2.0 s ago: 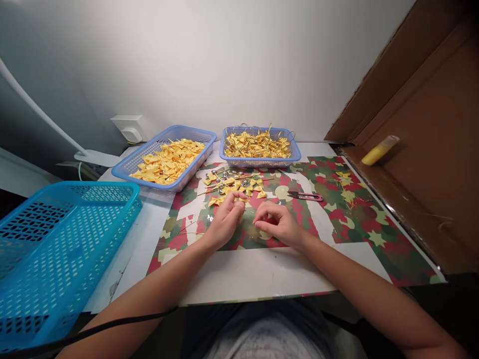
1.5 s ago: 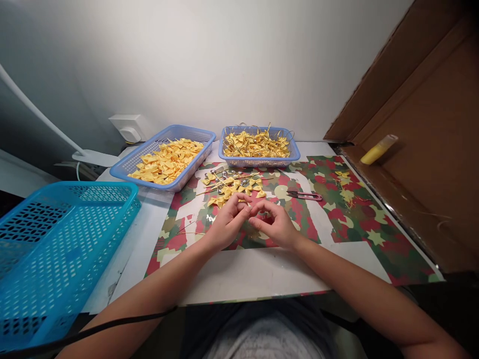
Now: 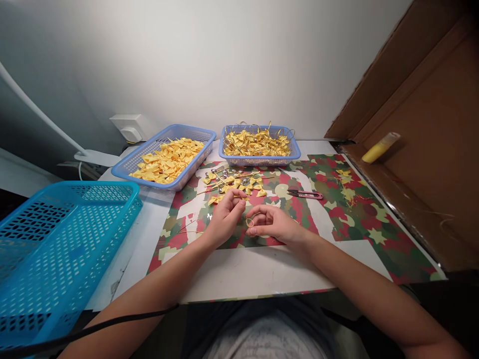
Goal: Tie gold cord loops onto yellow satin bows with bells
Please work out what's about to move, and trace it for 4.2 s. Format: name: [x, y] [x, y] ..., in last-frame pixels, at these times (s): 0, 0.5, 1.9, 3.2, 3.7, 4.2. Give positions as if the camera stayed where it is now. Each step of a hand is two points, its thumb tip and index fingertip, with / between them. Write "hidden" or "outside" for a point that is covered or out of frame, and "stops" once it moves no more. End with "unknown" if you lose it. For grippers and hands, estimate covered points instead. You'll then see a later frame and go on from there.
thin yellow thread with needle: [247, 214] [252, 205] [249, 212] [250, 213] [248, 211] [247, 211]
left hand: [246, 199]/[245, 199] [251, 204]/[251, 204] [242, 199]/[243, 200] [234, 194]/[237, 195] [232, 192]/[234, 192] [228, 190]/[231, 190]
right hand: [249, 234]/[247, 219] [255, 222]/[252, 210] [260, 223]/[261, 232] [261, 225]/[267, 229] stops

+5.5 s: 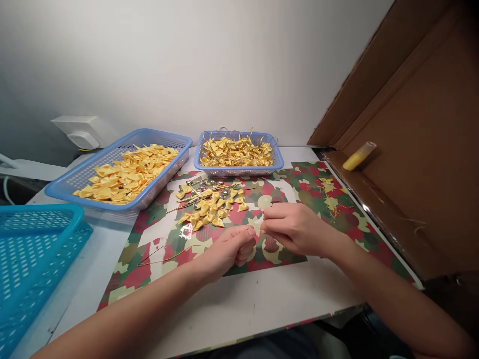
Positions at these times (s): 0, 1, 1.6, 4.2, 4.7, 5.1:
pink thread snips: hidden [281, 200] [274, 223] [281, 204] stops
thin yellow thread with needle: [259, 231] [257, 225] [257, 217] [273, 238] [270, 236] [257, 231]
left hand: [257, 228]/[238, 246] [257, 216]/[260, 230] [256, 215]/[262, 227] [276, 343]/[275, 323] [196, 216]/[195, 217] [257, 227]/[245, 215]
right hand: [268, 227]/[274, 238] [286, 202]/[285, 205] [276, 212]/[275, 234] [296, 159]/[296, 164] [277, 196]/[276, 204] [252, 213]/[248, 221]

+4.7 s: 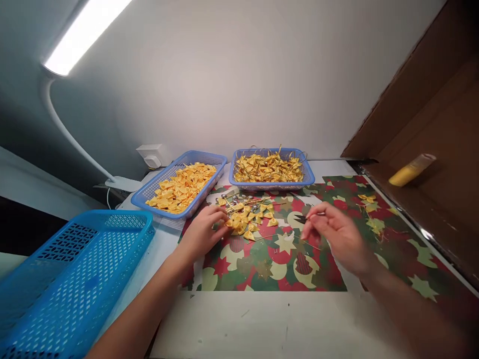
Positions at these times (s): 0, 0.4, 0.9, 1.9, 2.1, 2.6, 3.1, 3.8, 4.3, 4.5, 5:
thin yellow thread with needle: [304, 254] [289, 248] [287, 235] [282, 238] stops
yellow satin bow: hidden [282, 223] [282, 217] [278, 210] [278, 210] [278, 215] [277, 216] [276, 215] [277, 216] [279, 219] [276, 215]
left hand: [232, 226]/[231, 228] [289, 243]/[276, 230] [279, 231]/[277, 228] [276, 233]/[278, 224] [277, 234]/[278, 224] [278, 236]/[280, 227] [275, 233]/[279, 226] [276, 236]/[277, 224] [277, 238]/[278, 225] [280, 241]/[281, 228] [277, 238]/[278, 224]
right hand: [310, 215]/[309, 222] [284, 229]/[279, 236] [291, 234]/[287, 238] [290, 240]/[284, 245] stops

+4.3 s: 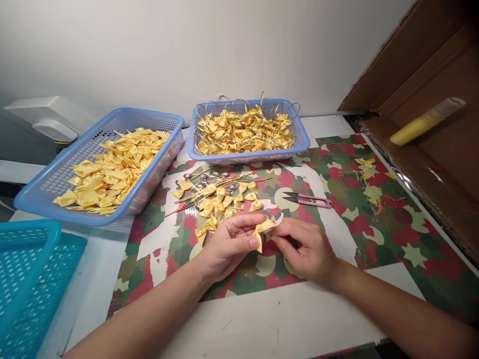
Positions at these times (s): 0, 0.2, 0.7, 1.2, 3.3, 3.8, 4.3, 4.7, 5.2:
thin yellow thread with needle: [267, 235] [267, 235] [268, 235] [269, 237] [350, 221] [407, 223] [361, 283] hidden hidden
yellow satin bow: [261, 231] [265, 235] [259, 230] [260, 231] [273, 262] [263, 263] [246, 267] [246, 267] hidden
left hand: [262, 241]/[262, 219] [266, 245]/[266, 221] [262, 242]/[262, 218] [264, 242]/[263, 218] [270, 246]/[285, 234] [261, 243]/[279, 233] [183, 210]/[194, 204] [202, 211]/[197, 210] [222, 222]/[224, 201]

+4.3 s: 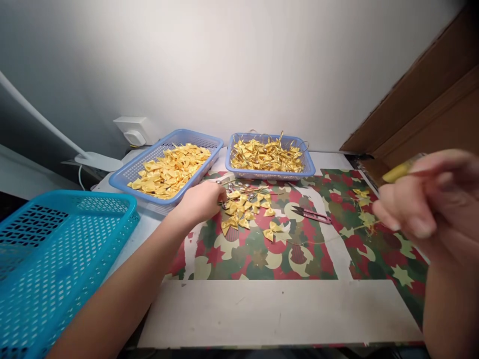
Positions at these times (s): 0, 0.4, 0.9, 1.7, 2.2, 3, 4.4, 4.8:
thin yellow thread with needle: [337, 236] hidden hidden [270, 231] [272, 232] [305, 216] [276, 235] [275, 238]
yellow satin bow: [272, 231] [272, 231] hidden hidden hidden [278, 227] [279, 220] [279, 222]
small silver bell: hidden hidden [254, 208] [261, 215] [266, 225] hidden [281, 230] [281, 231]
left hand: [215, 205]/[222, 203] [230, 207]/[227, 206] [255, 208]/[253, 198] [263, 215]/[258, 218] [270, 217]/[271, 221] [271, 227]/[270, 231] [279, 224]/[274, 227] [280, 227]/[272, 229]
right hand: [409, 172]/[389, 178] [274, 210]/[267, 215] [262, 216]/[265, 224] [265, 218]/[265, 226] [267, 224]/[260, 223] [332, 189]/[329, 205] [286, 224]/[286, 236] [285, 228]/[292, 241]

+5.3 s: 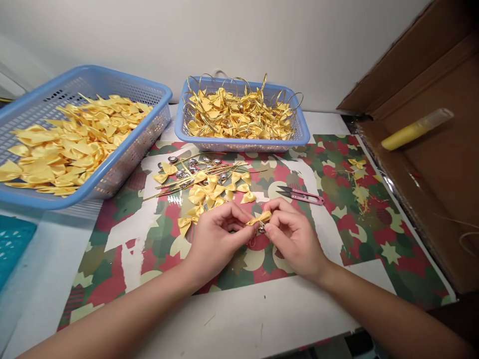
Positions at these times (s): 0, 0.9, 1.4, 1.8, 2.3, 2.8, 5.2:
thin yellow thread with needle: [254, 240] [258, 236] [259, 233] [261, 230] [265, 229] [253, 238] outside
yellow satin bow: [260, 218] [260, 219] [259, 222] [260, 219] [260, 217] [255, 216] [261, 234]
small silver bell: [261, 228] [261, 228] [260, 230] [260, 229] [260, 230] [260, 228] [259, 245]
left hand: [260, 225]/[250, 228] [255, 227]/[250, 233] [254, 230]/[250, 237] [254, 229]/[250, 233] [255, 227]/[248, 232] [255, 224]/[247, 231] [254, 240]/[258, 239]

